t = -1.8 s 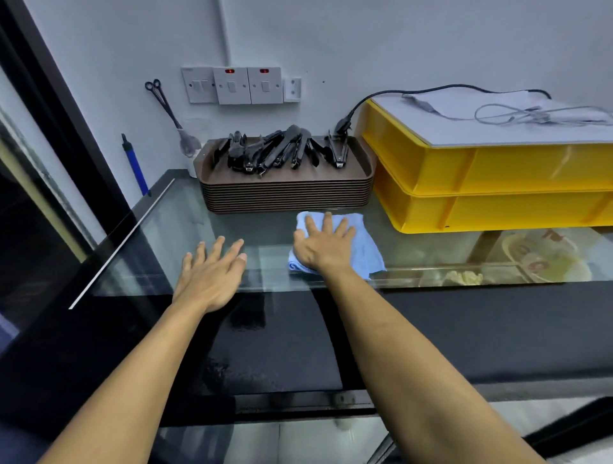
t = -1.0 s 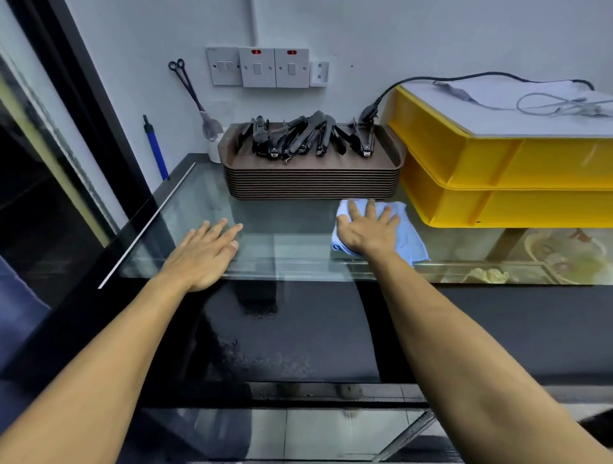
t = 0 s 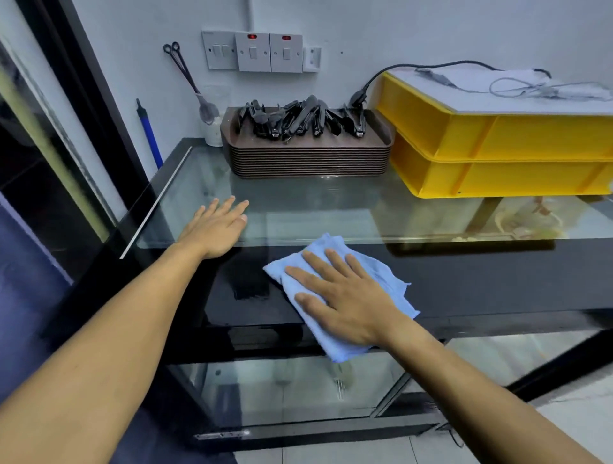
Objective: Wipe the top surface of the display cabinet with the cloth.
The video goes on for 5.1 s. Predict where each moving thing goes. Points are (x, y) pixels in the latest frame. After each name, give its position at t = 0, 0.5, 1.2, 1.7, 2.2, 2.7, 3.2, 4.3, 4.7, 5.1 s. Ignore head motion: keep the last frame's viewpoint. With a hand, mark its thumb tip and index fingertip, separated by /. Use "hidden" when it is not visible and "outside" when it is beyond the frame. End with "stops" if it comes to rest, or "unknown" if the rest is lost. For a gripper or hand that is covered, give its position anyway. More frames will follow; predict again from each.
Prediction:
light blue cloth: (341, 295) (318, 277) (406, 242) (389, 207) (387, 203) (391, 200) (351, 202) (276, 257) (287, 301) (370, 276)
left hand: (241, 215)/(245, 199) (240, 217)/(244, 199) (243, 217)/(242, 200) (241, 217)/(244, 198) (243, 217)/(244, 198) (243, 217)/(245, 198) (243, 217)/(245, 197) (233, 205)/(230, 197) (233, 208)/(231, 199) (233, 219)/(230, 198)
right hand: (303, 295)/(292, 266) (272, 278)/(272, 246) (370, 227)/(376, 210) (361, 191)/(373, 182) (360, 190)/(374, 181) (361, 192)/(366, 179) (320, 192)/(334, 179) (239, 260)/(235, 233) (251, 306)/(243, 277) (341, 268)/(337, 247)

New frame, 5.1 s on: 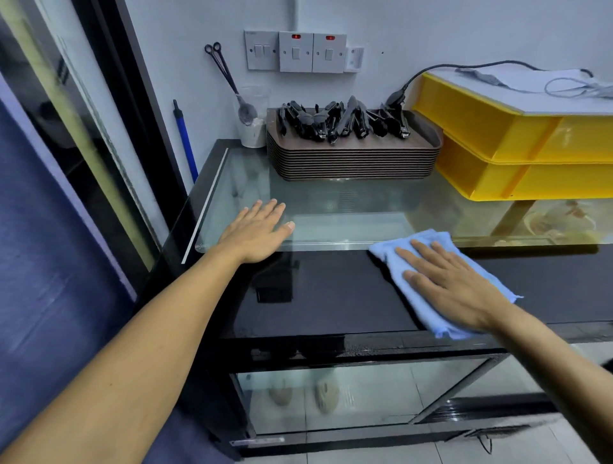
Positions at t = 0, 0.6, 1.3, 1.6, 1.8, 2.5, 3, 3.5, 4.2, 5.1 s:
light blue cloth: (443, 282) (383, 210) (355, 294) (403, 252) (380, 219) (374, 289) (377, 212) (302, 223) (352, 246) (294, 258)
left hand: (290, 222)/(281, 200) (294, 217)/(283, 200) (286, 205)/(271, 191) (265, 211)/(262, 193) (255, 217)/(249, 197) (252, 208)/(248, 196) (256, 210)/(250, 195) (243, 201)/(246, 194) (248, 205)/(246, 196) (273, 190)/(276, 188)
right hand: (413, 273)/(399, 251) (357, 197)/(369, 184) (320, 292)/(312, 258) (368, 246)/(366, 225) (346, 211)/(354, 195) (334, 286)/(332, 253) (344, 201)/(360, 189) (264, 219)/(272, 199) (313, 237)/(318, 217) (346, 226)/(346, 223)

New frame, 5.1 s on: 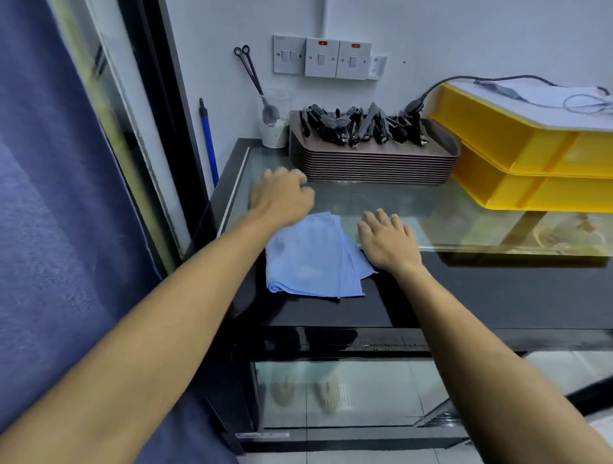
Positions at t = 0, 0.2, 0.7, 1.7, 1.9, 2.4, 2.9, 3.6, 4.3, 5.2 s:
light blue cloth: (313, 255) (313, 253) (292, 240) (260, 240) (251, 279) (221, 246) (223, 291) (234, 255) (262, 292) (243, 239)
left hand: (300, 188)/(302, 186) (341, 243)/(336, 224) (304, 227)/(309, 207) (296, 234)/(287, 211) (289, 267)/(280, 238) (239, 233)/(246, 213) (239, 278)/(251, 257) (270, 245)/(268, 222) (291, 275)/(297, 250) (261, 220)/(269, 202)
right hand: (367, 227)/(365, 224) (366, 228)/(368, 213) (366, 227)/(368, 212) (316, 241)/(319, 223) (318, 243)/(321, 225) (320, 245)/(323, 226) (319, 245)/(322, 225) (334, 239)/(325, 230) (385, 234)/(382, 226) (307, 225)/(305, 210)

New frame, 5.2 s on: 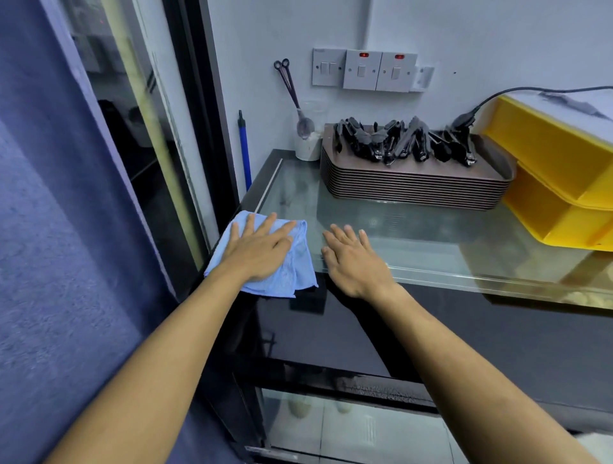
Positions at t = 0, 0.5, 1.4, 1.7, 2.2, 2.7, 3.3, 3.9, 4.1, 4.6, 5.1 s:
light blue cloth: (263, 254) (262, 217) (274, 193) (278, 184) (281, 176) (279, 177) (281, 169) (295, 187) (296, 192) (299, 205) (297, 240)
left hand: (281, 238)/(292, 219) (284, 204)/(289, 192) (297, 183)/(296, 172) (298, 170)/(300, 165) (301, 163)/(299, 156) (295, 165)/(283, 158) (296, 159)/(289, 148) (319, 184)/(320, 169) (322, 189)/(322, 174) (320, 200)/(324, 185) (324, 240)/(335, 216)
right hand: (328, 248)/(328, 231) (329, 248)/(330, 225) (317, 232)/(319, 211) (317, 231)/(317, 209) (316, 229)/(317, 206) (315, 228)/(317, 205) (315, 228)/(317, 205) (315, 230)/(317, 208) (317, 227)/(318, 215) (364, 236)/(370, 218) (368, 235)/(371, 218)

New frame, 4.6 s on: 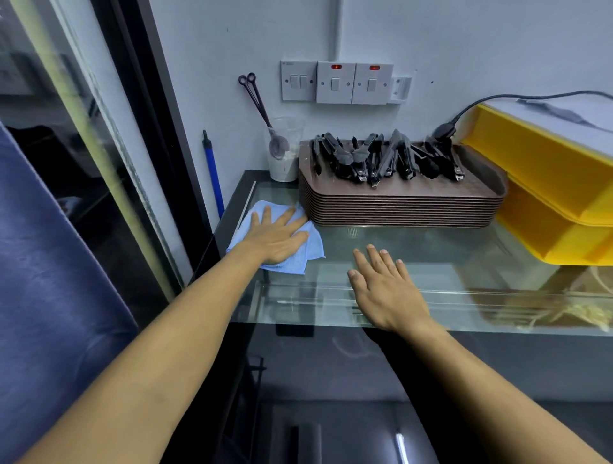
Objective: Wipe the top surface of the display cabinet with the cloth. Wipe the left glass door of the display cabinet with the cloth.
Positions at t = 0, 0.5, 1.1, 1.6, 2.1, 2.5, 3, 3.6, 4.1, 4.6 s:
light blue cloth: (278, 236) (279, 282) (233, 341) (274, 428) (193, 394) (180, 440) (184, 460) (194, 462) outside outside
left hand: (302, 230)/(305, 211) (310, 280)/(320, 250) (269, 327)/(278, 289) (312, 413)/(320, 358) (244, 388)/(241, 332) (241, 452)/(234, 372) (197, 438)/(206, 392) (215, 463)/(196, 427) outside/(202, 448) outside
right hand: (355, 271)/(359, 248) (359, 272)/(360, 249) (385, 309)/(376, 287) (423, 348)/(414, 315) outside/(302, 389) (279, 454)/(301, 384) (285, 447)/(301, 398) outside outside outside

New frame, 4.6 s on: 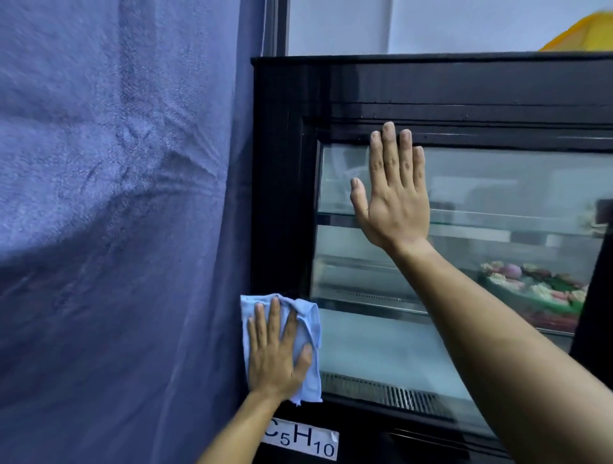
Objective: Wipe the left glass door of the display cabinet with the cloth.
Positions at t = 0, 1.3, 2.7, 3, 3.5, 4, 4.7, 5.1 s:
light blue cloth: (281, 348) (279, 410) (285, 194) (295, 115) (347, 128) (360, 118) (346, 118) (444, 125)
left hand: (305, 338)/(286, 302) (300, 399)/(278, 363) (310, 185)/(286, 151) (325, 95)/(293, 58) (377, 117)/(374, 78) (395, 105)/(382, 53) (380, 98)/(365, 53) (477, 127)/(493, 89)
right hand: (360, 177)/(386, 134) (361, 178)/(385, 134) (364, 185)/(384, 143) (436, 194)/(469, 156) (437, 197)/(469, 160) (436, 197)/(468, 161) (448, 202)/(475, 162) (480, 221)/(518, 188)

